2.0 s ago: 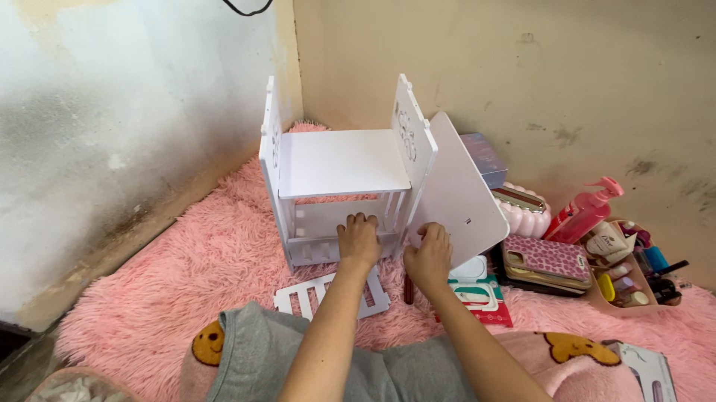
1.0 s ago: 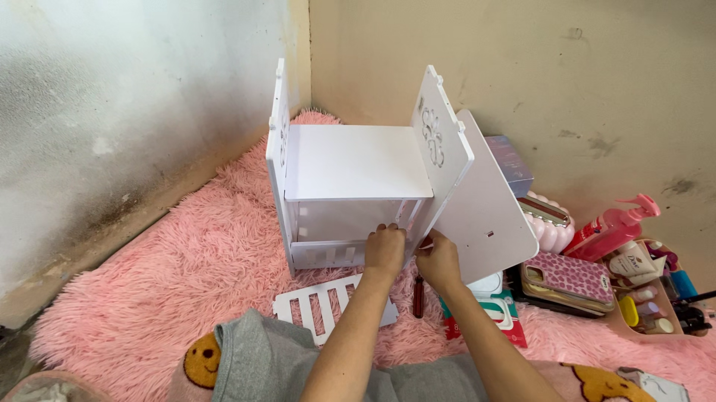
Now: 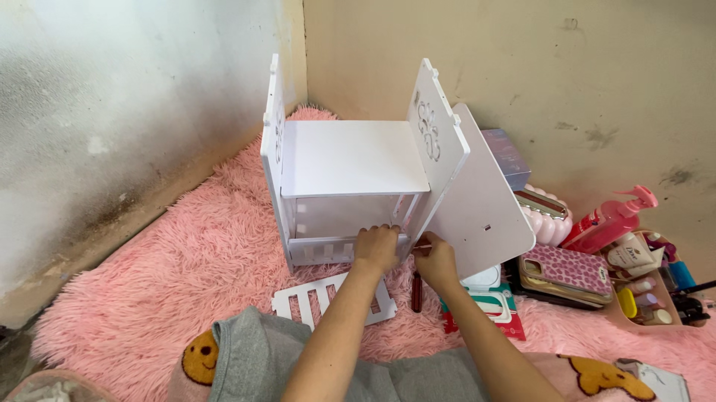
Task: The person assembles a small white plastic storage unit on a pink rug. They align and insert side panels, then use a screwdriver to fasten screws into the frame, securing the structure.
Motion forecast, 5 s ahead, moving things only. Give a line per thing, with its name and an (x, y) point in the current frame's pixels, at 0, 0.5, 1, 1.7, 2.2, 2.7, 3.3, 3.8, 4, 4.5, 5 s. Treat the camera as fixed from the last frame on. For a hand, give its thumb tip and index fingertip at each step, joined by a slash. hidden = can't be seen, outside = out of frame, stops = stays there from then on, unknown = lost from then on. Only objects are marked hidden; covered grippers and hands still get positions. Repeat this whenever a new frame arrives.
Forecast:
white plastic shelf unit: (354, 182) (347, 185) (350, 184) (350, 185) (351, 185) (349, 185) (352, 172) (336, 173) (335, 174) (328, 170) (321, 168)
left hand: (394, 250)/(394, 237) (384, 243)/(388, 240) (388, 248)/(392, 240) (387, 247)/(392, 238) (395, 240)/(383, 225) (290, 235)/(277, 230) (268, 177)/(268, 178) (278, 190)/(246, 172) (312, 207)/(290, 209) (334, 227)/(316, 242) (333, 230)/(310, 243)
right hand: (419, 250)/(417, 243) (398, 261)/(404, 255) (397, 257)/(406, 255) (399, 255)/(406, 257) (397, 250)/(410, 249) (409, 230)/(412, 239) (379, 251)/(391, 241) (341, 258)/(366, 251) (345, 263)/(368, 249) (352, 274)/(362, 249) (349, 268)/(364, 245)

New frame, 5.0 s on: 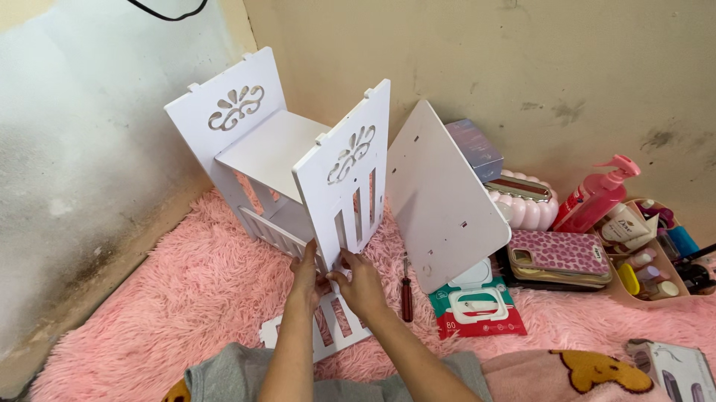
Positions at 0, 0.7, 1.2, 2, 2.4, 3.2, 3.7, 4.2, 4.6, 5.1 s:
white plastic shelf unit: (293, 182) (286, 167) (299, 158) (320, 159) stops
left hand: (313, 240)/(298, 257) (299, 227)/(297, 242) (289, 215)/(310, 224) (304, 226)/(302, 234) (306, 227)/(302, 234) (303, 228)/(297, 237) (296, 225)/(315, 243) (300, 223)/(307, 241) (303, 227)/(315, 239) (296, 227)/(312, 256)
right hand: (329, 275)/(342, 251) (315, 266)/(332, 240) (302, 254)/(322, 231) (310, 261)/(325, 247) (310, 259)/(325, 245) (313, 260)/(324, 244) (328, 265)/(328, 247) (320, 272)/(327, 242) stops

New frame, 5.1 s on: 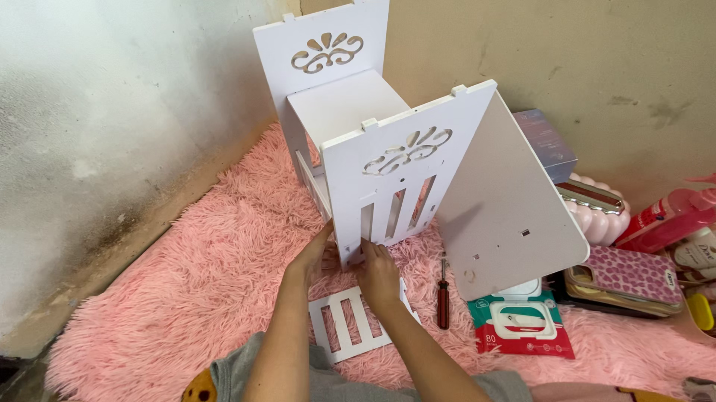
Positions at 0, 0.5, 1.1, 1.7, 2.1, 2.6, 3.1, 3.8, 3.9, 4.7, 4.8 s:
white plastic shelf unit: (361, 142) (367, 142) (369, 142) (367, 145) (360, 154) (362, 154) (331, 169) (320, 162) (306, 167) (313, 165) (316, 160)
left hand: (330, 217)/(342, 247) (339, 213)/(342, 210) (341, 216)/(344, 217) (338, 229)/(343, 225) (360, 215)/(351, 202) (329, 205)/(323, 192) (269, 206)/(260, 181) (261, 206)/(198, 191) (253, 208)/(209, 210) (372, 238)/(278, 219) (375, 230)/(268, 215)
right hand: (358, 269)/(362, 240) (353, 269)/(364, 241) (359, 268)/(365, 247) (409, 242)/(414, 230) (437, 192)/(456, 154) (435, 188)/(443, 163) (376, 239)/(385, 208) (424, 153)/(433, 128) (416, 119)/(438, 85) (401, 75)/(399, 76) (408, 67)/(406, 68)

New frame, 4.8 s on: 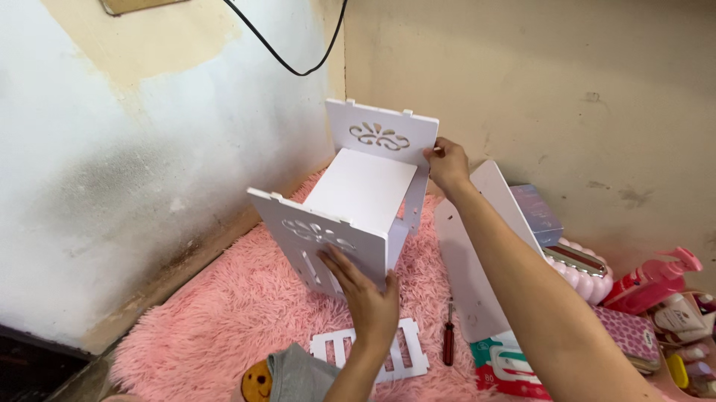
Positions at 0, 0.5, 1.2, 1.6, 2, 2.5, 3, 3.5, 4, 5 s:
white plastic shelf unit: (351, 210) (387, 211) (388, 220) (387, 223) stops
white slatted rail panel: (367, 354) (367, 354) (367, 354) (367, 354) (367, 354) (371, 359) (378, 348) (391, 318) (391, 302) (386, 288)
left hand: (397, 264)/(323, 245) (346, 235)/(316, 181) (335, 231)/(321, 196) (341, 270)/(308, 238) (365, 315)/(346, 301) (367, 342)/(360, 328) (378, 327)/(382, 317) (376, 307)/(377, 294) (333, 293)/(331, 282) (324, 282)/(325, 267)
right hand: (425, 150)/(424, 150) (467, 182)/(471, 179) (457, 225)/(468, 222) (449, 274)/(465, 256) (424, 329)/(438, 308) (413, 353)/(426, 334) (417, 339)/(433, 302) (423, 315)/(423, 306) (415, 296)/(408, 286) (406, 284)/(397, 275)

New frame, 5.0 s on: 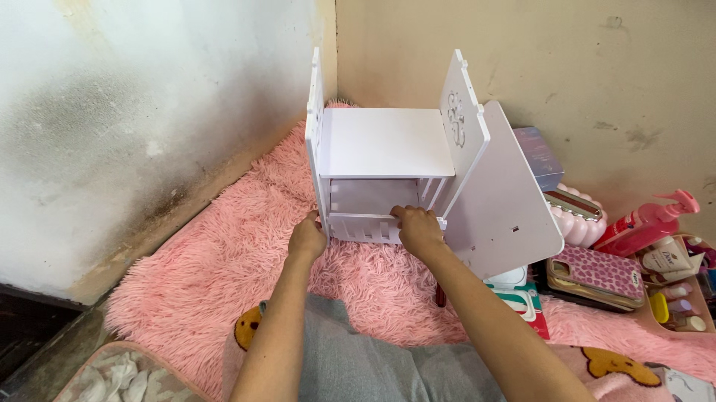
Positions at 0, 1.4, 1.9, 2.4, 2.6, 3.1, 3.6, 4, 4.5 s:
left hand: (320, 226)/(320, 211) (345, 223)/(318, 204) (356, 216)/(333, 219) (349, 240)/(321, 211) (357, 232)/(328, 216) (356, 227)/(330, 216) (358, 223)/(331, 217) (358, 225)/(328, 215) (329, 239)/(320, 212)
right hand: (405, 225)/(395, 217) (387, 226)/(389, 220) (385, 227)/(387, 219) (386, 224)/(387, 219) (385, 223)/(386, 217) (387, 223)/(386, 217) (384, 221)/(384, 216) stops

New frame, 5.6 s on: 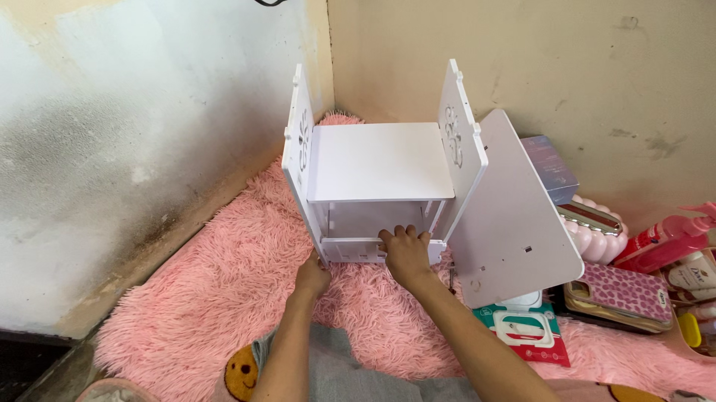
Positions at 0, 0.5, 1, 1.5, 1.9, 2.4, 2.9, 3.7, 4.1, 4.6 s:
left hand: (323, 274)/(319, 246) (327, 274)/(319, 247) (334, 263)/(323, 251) (343, 256)/(321, 260) (341, 256)/(323, 254) (343, 256)/(324, 252) (344, 255)/(327, 248) (345, 254)/(330, 250) (345, 255)/(328, 249) (374, 250)/(353, 248)
right hand: (384, 247)/(385, 241) (385, 246)/(384, 240) (382, 248)/(383, 240) (380, 248)/(383, 240) (381, 249)/(384, 242) (382, 249)/(383, 241) (381, 250)/(381, 242) (382, 247)/(374, 238) (385, 249)/(376, 240) (446, 236)/(472, 230)

